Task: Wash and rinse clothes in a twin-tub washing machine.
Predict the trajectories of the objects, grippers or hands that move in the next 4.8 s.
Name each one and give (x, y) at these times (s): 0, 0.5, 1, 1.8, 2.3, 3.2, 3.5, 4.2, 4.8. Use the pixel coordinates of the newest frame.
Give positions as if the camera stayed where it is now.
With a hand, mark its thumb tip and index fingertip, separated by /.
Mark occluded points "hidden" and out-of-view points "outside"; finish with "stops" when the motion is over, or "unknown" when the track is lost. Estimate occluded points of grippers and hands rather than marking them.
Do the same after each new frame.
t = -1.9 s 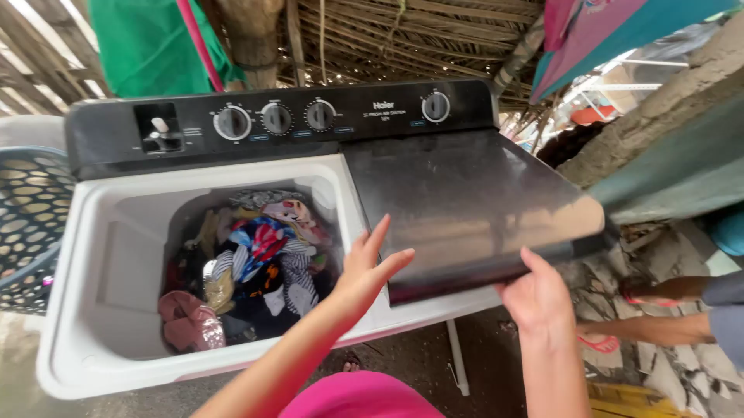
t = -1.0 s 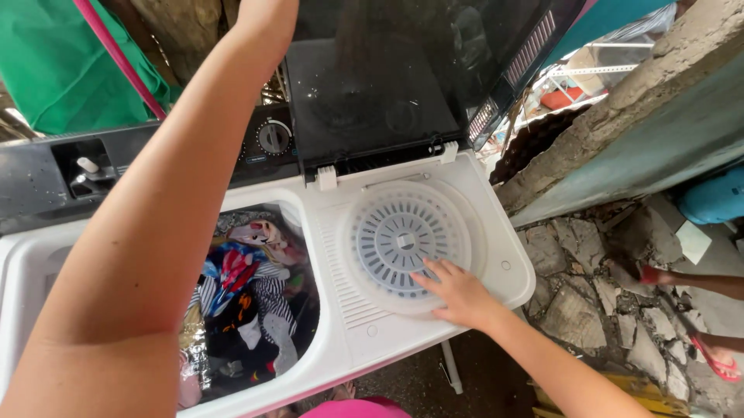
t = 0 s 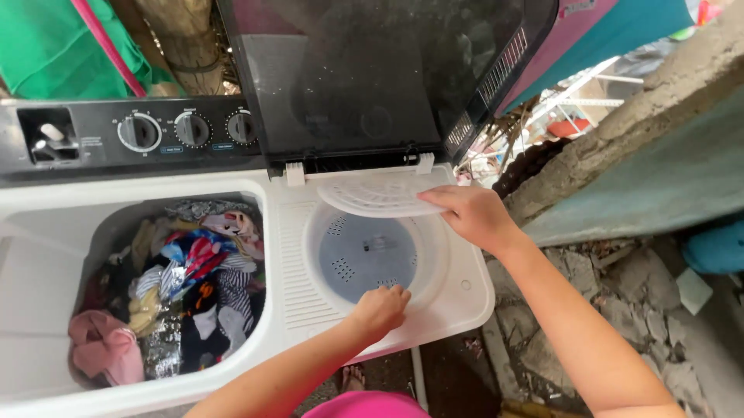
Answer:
white perforated hinged inner lid: (384, 194) (385, 176) (397, 161) (385, 122) (390, 123) (366, 137) stops
translucent round spin cap: (369, 253) (372, 238) (369, 155) (361, 131) hidden hidden hidden hidden hidden
blue, red and white garment: (195, 253) (195, 253) (195, 253) (195, 253) (195, 253) (195, 253) (195, 253) (200, 257) (169, 324)
left hand: (401, 315)/(401, 297) (420, 286)/(421, 260) (413, 162)/(413, 142) (353, 94)/(362, 69) (329, 152)/(337, 93) (140, 333)/(129, 302) (154, 346)/(147, 315) (165, 356)/(166, 349) (169, 363)/(162, 319)
right hand: (442, 204)/(423, 190) (438, 170)/(429, 163) (431, 144)/(421, 134) (430, 95)/(440, 75) (439, 118)/(452, 77) (219, 309)/(214, 294) (234, 321)/(235, 311) (204, 300)/(192, 270) (165, 321)/(182, 317)

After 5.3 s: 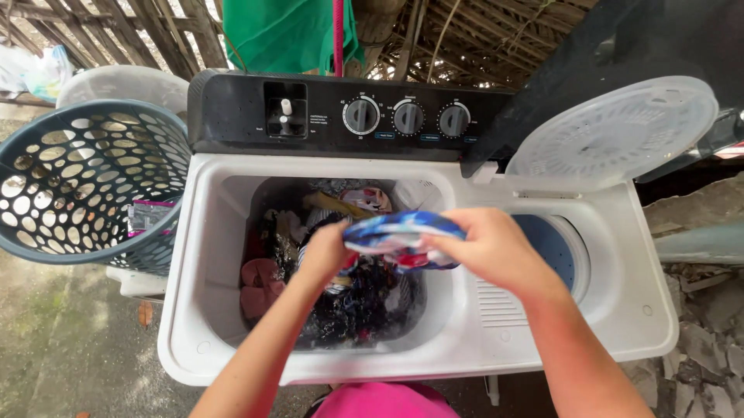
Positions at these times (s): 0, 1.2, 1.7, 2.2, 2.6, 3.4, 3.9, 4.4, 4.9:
blue, red and white garment: (401, 238) (393, 249) (403, 239) (368, 247) (369, 284) (527, 224) (579, 255) (586, 232) hidden
left hand: (356, 246)/(355, 239) (415, 251)/(405, 199) (430, 244)/(407, 211) (332, 211)/(346, 208) (388, 231)/(388, 245) (540, 209)/(506, 178) (542, 253)/(564, 214) (560, 229)/(569, 212) (390, 236)/(398, 229)
right hand: (427, 242)/(425, 238) (423, 218)/(395, 207) (408, 224)/(377, 219) (391, 224)/(377, 224) (379, 316)/(370, 300) (564, 222)/(556, 213) (596, 259)/(606, 238) (606, 229)/(621, 224) (480, 234)/(476, 229)

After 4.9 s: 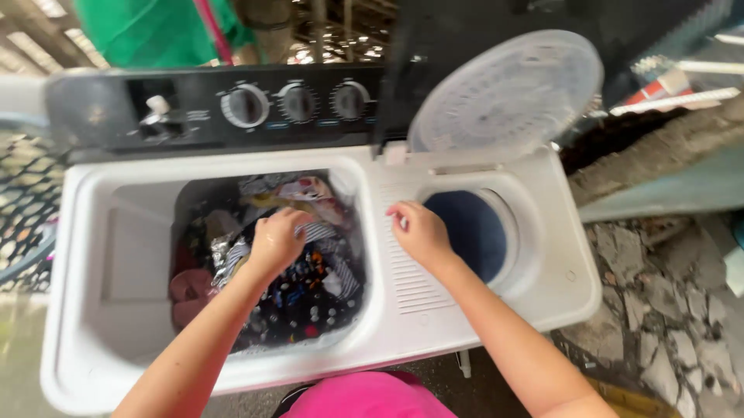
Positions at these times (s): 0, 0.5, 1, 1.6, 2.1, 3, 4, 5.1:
black garment with orange print: (312, 273) (312, 273) (307, 283) (324, 249) (343, 202) (300, 243) (341, 209) (463, 228)
left hand: (305, 233)/(314, 224) (247, 279)/(225, 277) (250, 317)/(251, 309) (283, 291)/(259, 239) (284, 229)/(286, 208) (252, 213)/(277, 218) (292, 199)/(294, 187) (454, 199)/(451, 190)
right hand: (393, 222)/(390, 217) (299, 281)/(296, 274) (296, 287)/(315, 268) (282, 234)/(315, 237) (388, 186)/(390, 189) (259, 258)/(271, 239) (384, 225)/(383, 219) (518, 211)/(505, 199)

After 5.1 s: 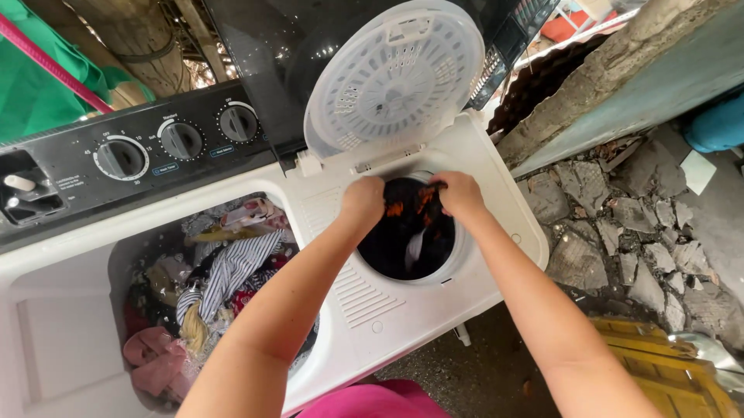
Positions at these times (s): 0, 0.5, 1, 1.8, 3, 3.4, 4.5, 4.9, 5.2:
navy and white striped garment: (238, 267) (238, 267) (238, 267) (238, 267) (208, 332) (232, 313) (75, 308) stops
tan yellow garment: (194, 330) (194, 330) (194, 330) (211, 330) (184, 312) (181, 320) (108, 297) stops
dusty pink garment: (158, 362) (158, 362) (158, 362) (158, 362) (158, 362) (158, 362) (145, 363) (219, 356) (292, 353)
left hand: (382, 198)/(378, 190) (339, 269)/(356, 263) (160, 356)/(142, 355) (215, 342)/(212, 342) (156, 326)/(147, 327) (154, 311)/(163, 302) (203, 377)/(201, 365) (222, 353)/(213, 357) (180, 359)/(164, 352)
right hand: (444, 195)/(429, 186) (390, 244)/(388, 235) (239, 309)/(238, 308) (265, 326)/(264, 324) (165, 318)/(168, 325) (231, 282)/(239, 280) (255, 325)/(254, 321) (220, 375)/(229, 362) (280, 360)/(286, 337)

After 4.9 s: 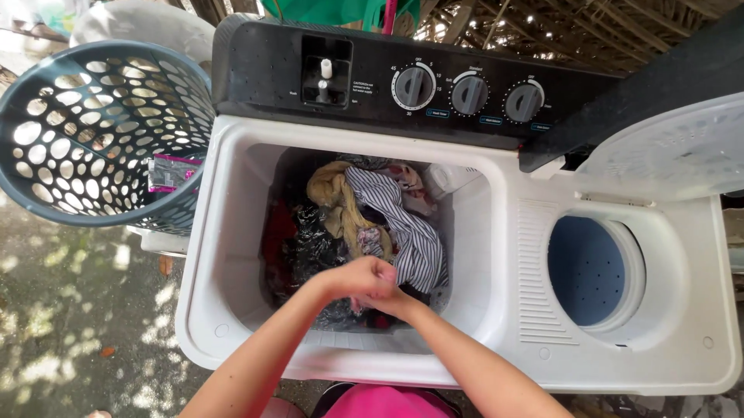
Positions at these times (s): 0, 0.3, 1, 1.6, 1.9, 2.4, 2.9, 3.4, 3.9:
dusty pink garment: (374, 290) (419, 318) (402, 279) (397, 262) (409, 249) (448, 209) hidden hidden hidden
dark gray garment: hidden (312, 248) (315, 259) (332, 247) (392, 241) (403, 236) (460, 212) (461, 246) (435, 236)
left hand: (384, 291)/(373, 289) (308, 267)/(293, 253) (332, 275)/(325, 278) (346, 262)/(344, 251) (414, 264)/(392, 253) (348, 278)/(309, 212) (416, 250)/(414, 211) (464, 271)/(475, 208) (387, 196)/(397, 192)
right hand: (354, 303)/(357, 294) (401, 317)/(408, 298) (397, 299)/(393, 287) (390, 287)/(385, 247) (357, 280)/(367, 231) (431, 244)/(425, 209) (519, 232)/(503, 196) (451, 236)/(413, 250) (466, 236)/(467, 221)

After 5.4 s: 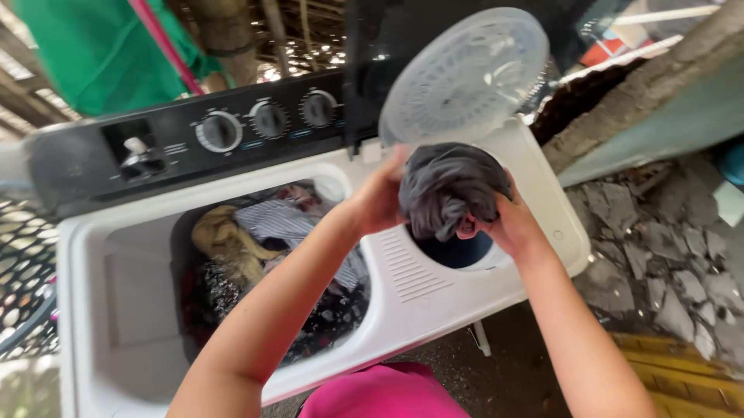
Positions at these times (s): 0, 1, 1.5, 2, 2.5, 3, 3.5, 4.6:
dusty pink garment: (467, 225) (439, 223) hidden hidden hidden hidden hidden hidden
dark gray garment: (451, 188) (542, 190) (507, 202) (500, 184) (466, 205) hidden hidden hidden
left hand: (393, 143)/(429, 162) (451, 218)/(452, 204) (483, 224)/(477, 181) (467, 139)/(456, 146) (438, 198)/(431, 191) (279, 260)/(278, 252) (243, 332)/(242, 323) (282, 343)/(261, 310)
right hand: (488, 185)/(486, 165) (572, 185)/(577, 173) (537, 192)/(542, 177) (561, 184)/(561, 171) (504, 222)/(499, 214) (380, 233)/(377, 229) (318, 316)/(311, 305) (266, 263)/(280, 259)

